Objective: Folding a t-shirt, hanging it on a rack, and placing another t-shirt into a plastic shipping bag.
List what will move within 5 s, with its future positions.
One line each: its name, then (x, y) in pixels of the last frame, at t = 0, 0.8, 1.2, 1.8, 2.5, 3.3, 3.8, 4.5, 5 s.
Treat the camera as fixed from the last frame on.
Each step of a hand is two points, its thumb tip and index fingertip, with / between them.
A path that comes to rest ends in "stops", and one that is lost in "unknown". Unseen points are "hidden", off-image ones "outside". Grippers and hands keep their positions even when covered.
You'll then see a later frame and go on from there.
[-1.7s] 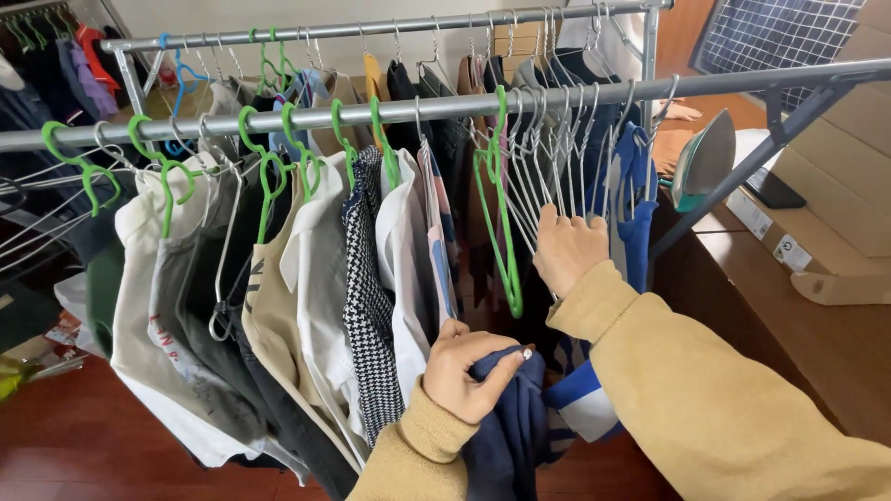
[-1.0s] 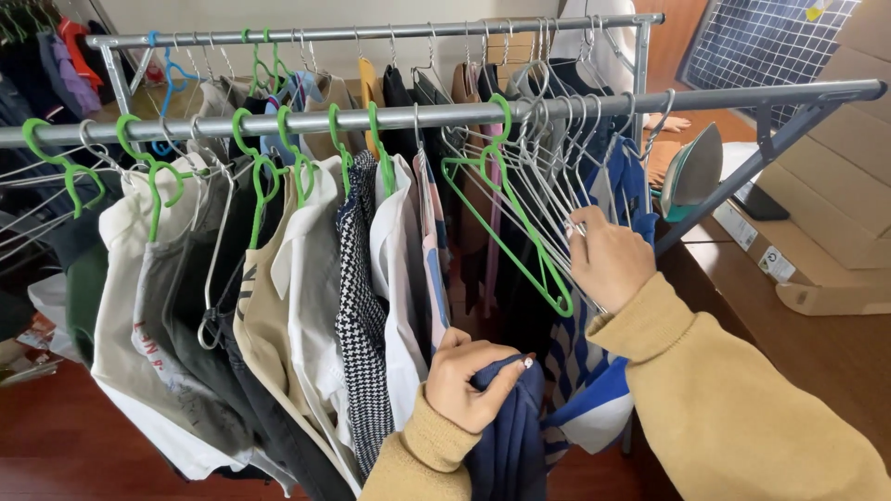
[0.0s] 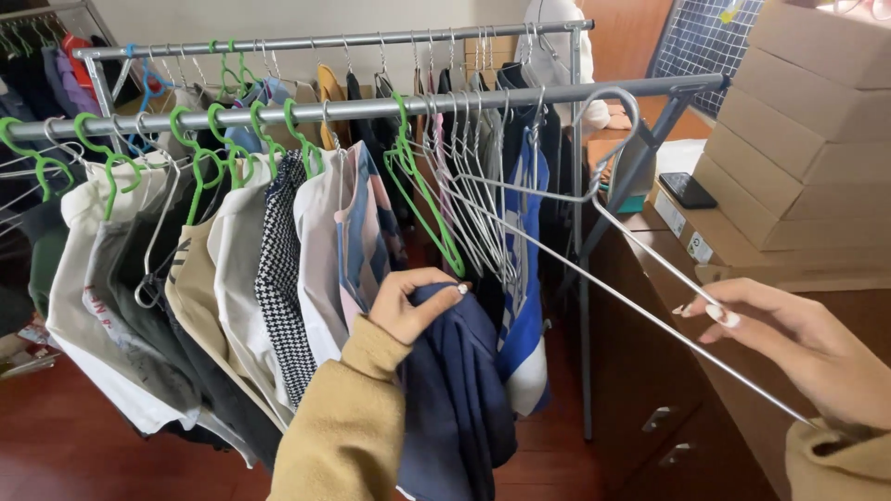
navy blue t-shirt: (457, 390) (467, 427) (458, 453) (459, 414) (456, 392) (470, 403) (549, 395) (520, 438) (518, 433)
silver wire hanger: (620, 257) (711, 344) (650, 366) (559, 341) (565, 344) (503, 284) (502, 319) (529, 345) (505, 333)
left hand: (462, 290)/(464, 293) (441, 306)/(436, 318) (465, 362)/(460, 370) (494, 320)/(492, 317) (462, 316)/(443, 299) (402, 310)/(400, 287) (402, 350)/(398, 340) (435, 360)/(429, 353) (382, 348)/(379, 348)
right hand: (723, 315)/(685, 307) outside/(827, 405) (823, 415)/(763, 415) (659, 421)/(638, 398) (682, 418)/(652, 410) (611, 397)/(609, 395) (878, 306)/(820, 317) (647, 394)/(628, 390) (656, 416)/(608, 391)

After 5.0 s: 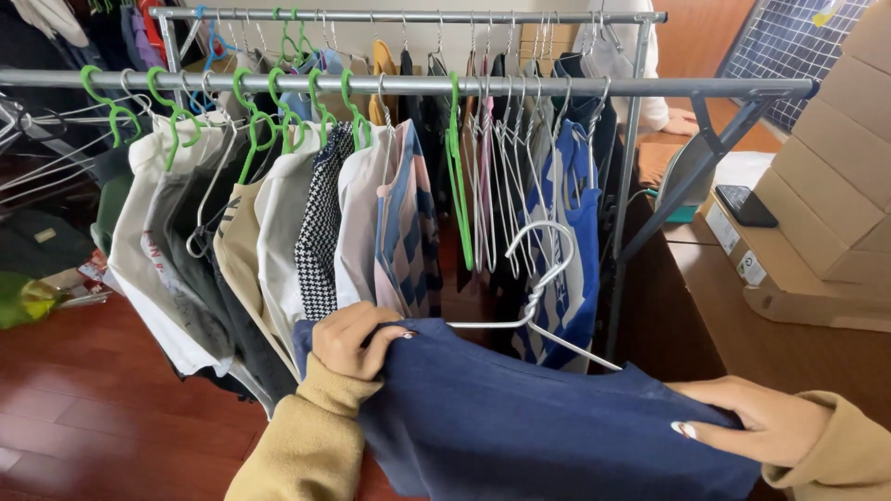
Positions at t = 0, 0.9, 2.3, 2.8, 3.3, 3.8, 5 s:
navy blue t-shirt: (529, 424) (523, 419) (429, 285) (411, 283) (432, 292) (410, 333) (491, 299)
silver wire hanger: (529, 323) (480, 288) (432, 145) (426, 152) (426, 152) (426, 152) hidden
pink and blue checked cardigan: (404, 230) (407, 204) (392, 230) (393, 245) (382, 283) (376, 288) hidden
left hand: (404, 323)/(401, 322) (400, 279)/(389, 257) (398, 292)/(385, 290) (391, 303)/(388, 301) (347, 360)/(346, 355) (333, 377)/(349, 362) (768, 364)/(771, 369)
right hand: (675, 429)/(627, 398) (608, 473)/(571, 415) (432, 244)/(433, 209) (423, 281)/(441, 224) (451, 322)/(445, 284) (406, 397)/(408, 393) outside

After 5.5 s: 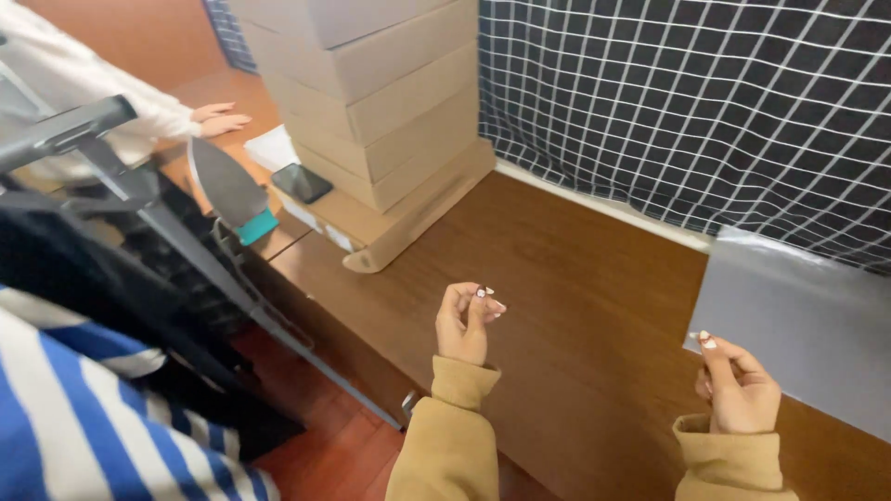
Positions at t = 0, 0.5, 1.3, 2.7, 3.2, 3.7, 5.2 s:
left hand: (478, 292)/(484, 295) (541, 227)/(544, 237) (773, 396)/(775, 412) outside outside outside outside
right hand: (708, 340)/(703, 342) (797, 368)/(745, 391) outside unknown

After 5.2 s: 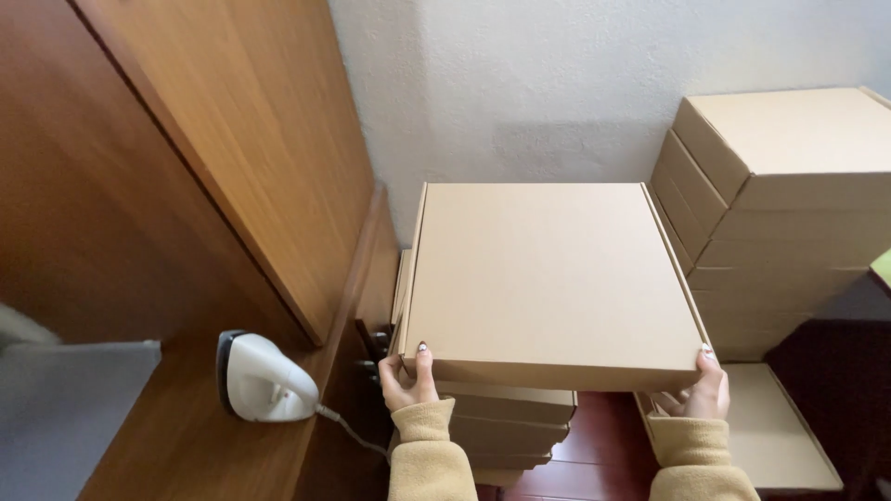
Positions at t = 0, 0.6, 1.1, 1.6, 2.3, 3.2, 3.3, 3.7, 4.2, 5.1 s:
cardboard mailer box: (546, 281) (477, 337) (314, 482) outside outside outside outside outside outside outside
left hand: (421, 349)/(410, 357) outside outside outside outside unknown
right hand: (708, 357)/(703, 354) (660, 375)/(642, 356) (528, 432)/(502, 418) outside outside outside outside outside outside outside

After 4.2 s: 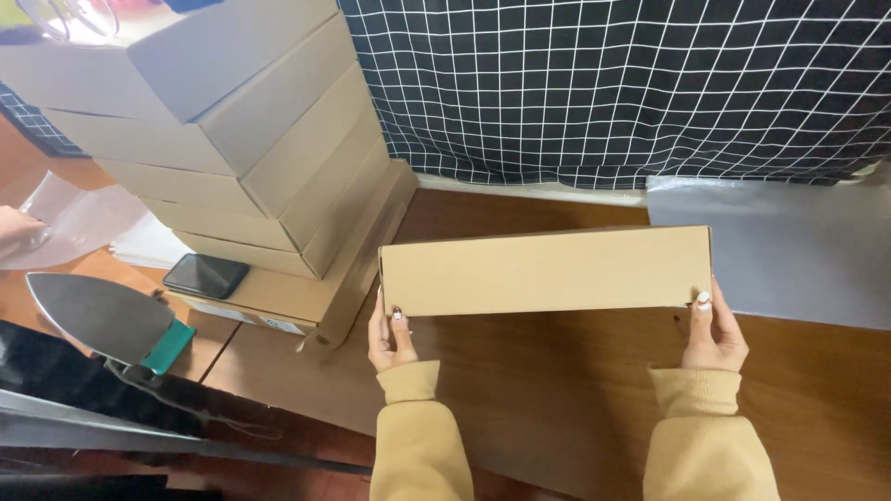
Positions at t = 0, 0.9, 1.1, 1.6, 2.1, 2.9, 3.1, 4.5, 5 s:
cardboard mailer box: (546, 271) (534, 313) (526, 319) (520, 363) (509, 413) (511, 266) (504, 252) (487, 251) (487, 251)
black printed t-shirt in plastic bag: hidden hidden hidden hidden (526, 351) (526, 351) (526, 351) (526, 351) (496, 325)
left hand: (395, 316)/(380, 295) (376, 353)/(384, 330) (378, 363)/(386, 358) (379, 388)/(381, 397) (335, 403)/(336, 348) (380, 241)/(346, 199) (403, 223)/(373, 194) (399, 271)/(391, 259) (417, 316)/(402, 313)
right hand: (701, 299)/(711, 283) (752, 358)/(704, 305) (717, 362)/(673, 360) (689, 423)/(702, 442) (810, 485)/(757, 379) (733, 236)/(736, 189) (677, 211)/(691, 175) (576, 285)/(588, 281) (557, 307)/(580, 301)

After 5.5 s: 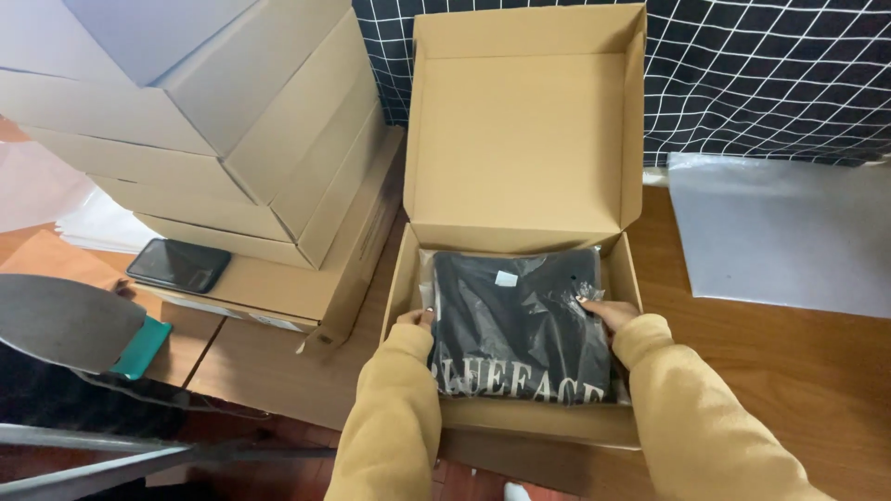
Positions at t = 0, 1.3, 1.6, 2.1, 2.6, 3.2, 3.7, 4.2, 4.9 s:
cardboard mailer box: (518, 242) (518, 242) (518, 242) (518, 242) (518, 242) (532, 233) (529, 240) (535, 226) (565, 287)
black printed t-shirt in plastic bag: (515, 327) (831, 399) (823, 408) (807, 366) stops
left hand: (434, 312)/(429, 314) (704, 340)/(693, 343) (724, 356)/(711, 355) (738, 351)/(696, 328) (566, 256)/(553, 233) (431, 194)/(402, 174) (426, 188)/(424, 184) (438, 210)/(434, 202) (422, 261)/(391, 226)
right hand: (571, 302)/(591, 307) outside outside outside (845, 288)/(831, 274) (647, 189)/(667, 172) (644, 192)/(649, 188) (656, 204)/(668, 197) (707, 233)/(707, 219)

